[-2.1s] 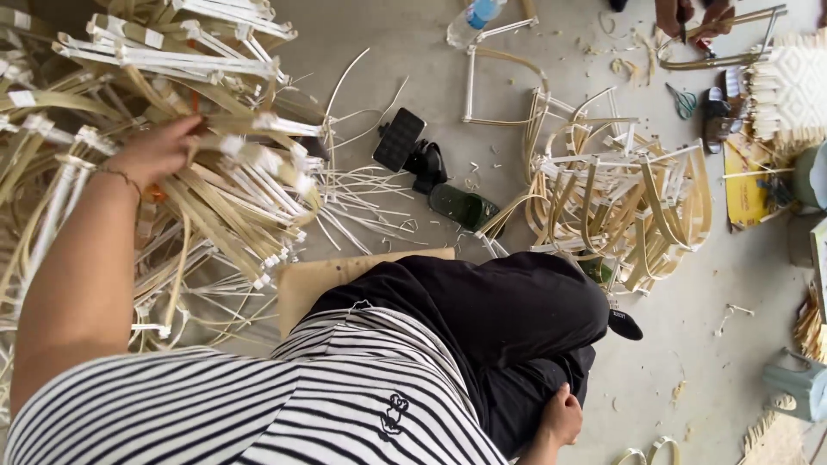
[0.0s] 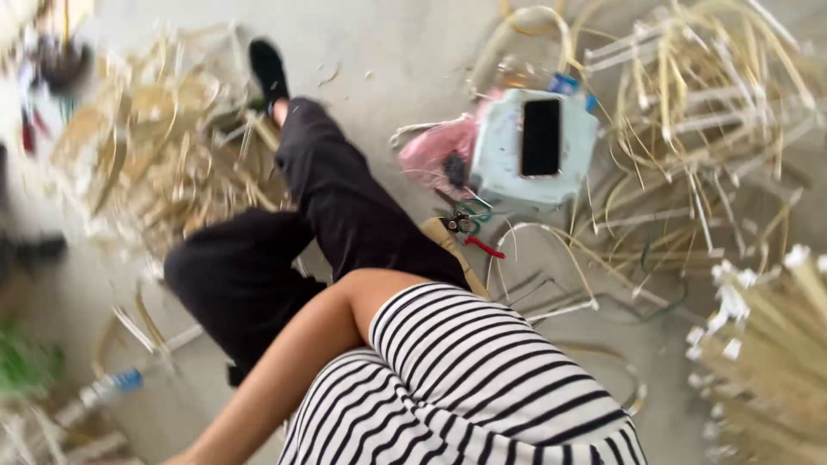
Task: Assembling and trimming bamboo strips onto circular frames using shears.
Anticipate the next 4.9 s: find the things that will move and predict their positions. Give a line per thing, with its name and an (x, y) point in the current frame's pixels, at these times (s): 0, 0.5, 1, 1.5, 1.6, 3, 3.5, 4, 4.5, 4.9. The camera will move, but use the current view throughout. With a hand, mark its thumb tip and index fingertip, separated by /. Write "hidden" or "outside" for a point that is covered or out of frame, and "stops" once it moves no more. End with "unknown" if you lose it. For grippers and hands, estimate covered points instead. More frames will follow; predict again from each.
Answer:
bundle of U-shaped bamboo frames: hidden hidden hidden (290, 39) outside stops
red-handled pruning shears: (470, 234) (470, 234) (470, 234) (470, 234) (470, 234) (470, 234) (470, 234) (470, 234) (438, 185) (452, 203)
right hand: (164, 314)/(137, 284) (202, 163)/(192, 155) (225, 114)/(222, 115) (326, 175)/(313, 171) (344, 159)/(330, 151) (390, 148)/(392, 118) (392, 127)/(392, 102) (448, 177)/(448, 168) (444, 213)/(451, 203) (455, 211)/(460, 209)

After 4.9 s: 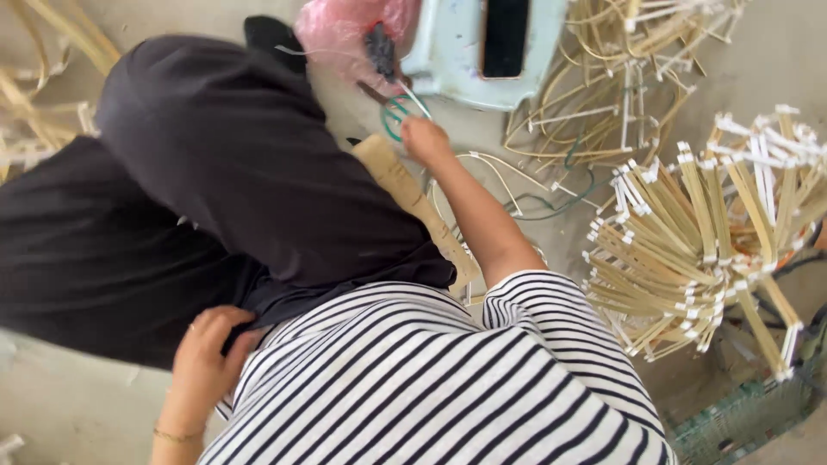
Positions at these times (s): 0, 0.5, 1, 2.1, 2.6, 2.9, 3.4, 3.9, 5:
green-handled scissors: (392, 111) hidden hidden outside outside outside outside outside hidden
left hand: (245, 329)/(241, 319) (189, 267)/(178, 250) (189, 210)/(178, 209) (237, 263)/(237, 250) (270, 297)/(262, 253) (270, 298)/(267, 268) (273, 291)/(268, 265) (266, 289)/(259, 262) (236, 232)/(222, 224)
right hand: (404, 139)/(409, 135) (470, 81)/(475, 68) (438, 85)/(441, 57) outside outside outside outside outside (149, 155)/(136, 137)

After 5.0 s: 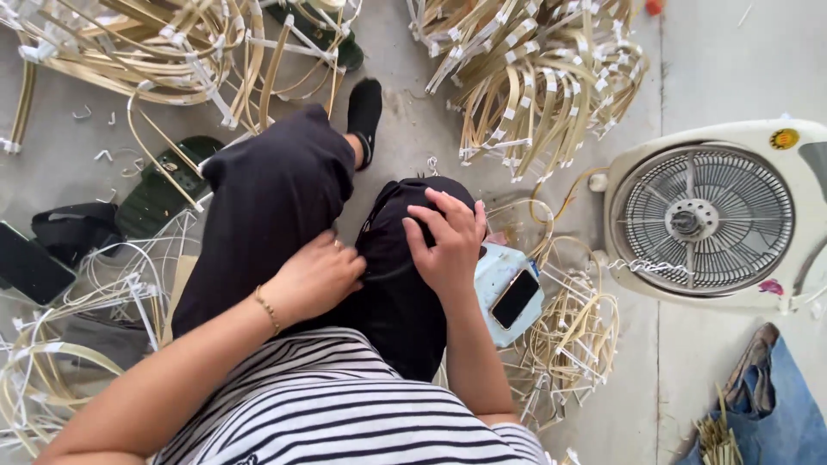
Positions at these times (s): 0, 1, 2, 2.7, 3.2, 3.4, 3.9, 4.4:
left hand: (357, 289)/(349, 275) (311, 288)/(301, 275) (327, 282)/(318, 271) (321, 273)/(316, 261) (326, 275)/(323, 272) (322, 271)/(320, 268) (336, 263)/(328, 252) (336, 263)/(329, 255)
right hand: (413, 222)/(418, 209) (435, 207)/(435, 203) (439, 200)/(439, 198) (444, 200)/(443, 198) (435, 196)/(435, 196) (438, 194)/(439, 192) (448, 212)/(447, 210) (508, 112)/(516, 113)

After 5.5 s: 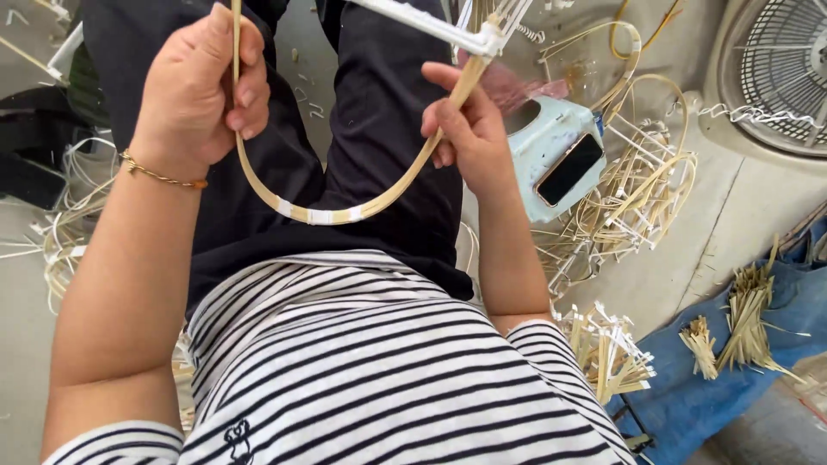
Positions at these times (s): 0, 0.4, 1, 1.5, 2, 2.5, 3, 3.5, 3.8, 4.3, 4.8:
red-handled pruning shears: hidden hidden hidden hidden hidden hidden hidden (355, 173) (351, 168) (395, 191) (459, 200)
U-shaped bamboo frame with white crossbar: (355, 123) (330, 134) (312, 152) (221, 183) (238, 183) (258, 189) (117, 221) outside (59, 224) (246, 239) (292, 314)
left hand: (218, 15)/(245, 72) (235, 57)/(230, 11) (224, 58)/(239, 35) (298, 152)/(319, 121) (362, 216)/(358, 192) (365, 226)/(372, 207) unknown
right hand: (443, 104)/(435, 66) (416, 138)/(406, 106) (384, 232)/(380, 174) (431, 153)/(391, 174) (394, 199)/(398, 228) (386, 234)/(411, 259) (404, 141)/(405, 136) (378, 186)/(378, 183) (375, 198)/(370, 176) (403, 213)/(407, 195) (453, 248)/(449, 209)

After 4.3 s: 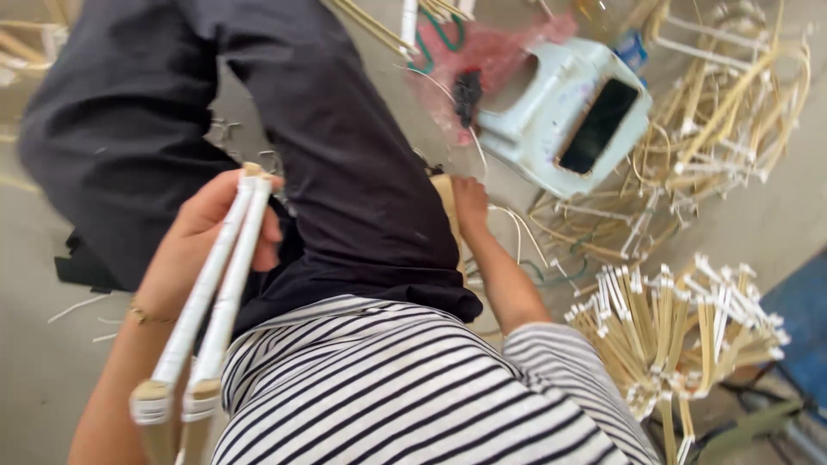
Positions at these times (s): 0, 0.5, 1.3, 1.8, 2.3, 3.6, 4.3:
red-handled pruning shears: (442, 174) (432, 210) (353, 252) (358, 245) (364, 177) (353, 238) (386, 215)
U-shaped bamboo frame with white crossbar: (200, 323) (264, 377) (264, 381) (275, 372) (215, 380) (217, 374) (203, 367)
left hand: (244, 205)/(268, 182) (279, 236)/(300, 199) (262, 244)/(287, 228) (287, 249)/(308, 252) (247, 243)/(272, 225) (266, 230)/(289, 246) (251, 227)/(267, 245)
right hand: (457, 194)/(457, 174) (443, 262)/(435, 216) (393, 301)/(343, 224) (386, 287)/(351, 210) (379, 220)/(376, 196) (387, 293)/(336, 209) (396, 282)/(371, 217)

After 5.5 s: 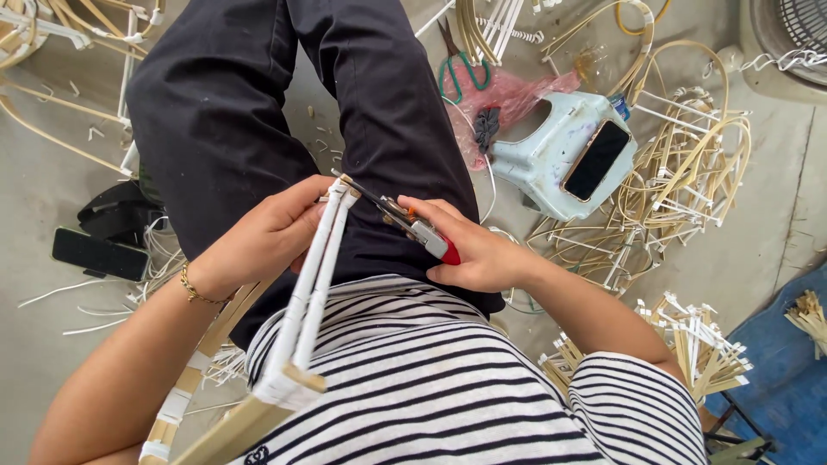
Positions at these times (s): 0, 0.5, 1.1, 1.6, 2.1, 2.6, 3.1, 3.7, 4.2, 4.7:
red-handled pruning shears: (413, 226) (405, 232) (408, 233) (401, 230) (377, 213) (286, 199) (369, 204) (392, 135) (497, 168) hidden
U-shaped bamboo frame with white crossbar: (258, 336) (255, 336) (261, 342) (255, 347) (238, 315) (141, 280) (225, 290) (257, 281) (294, 170) (355, 149)
left hand: (331, 206)/(354, 197) (335, 212)/(363, 220) (334, 214)/(365, 219) (333, 216)/(364, 219) (312, 208)/(336, 204) (219, 211)/(242, 212) (302, 220)/(325, 205) (340, 179)/(366, 174) (235, 94)/(240, 94) (180, 79)/(212, 124)
right hand: (433, 277)/(398, 197) (436, 281)/(395, 199) (435, 286)/(395, 204) (429, 281)/(391, 199) (413, 255)/(377, 185) (343, 226)/(306, 193) (386, 245)/(372, 200) (396, 182)/(392, 168) (487, 182)/(503, 187) (506, 188)/(509, 176)

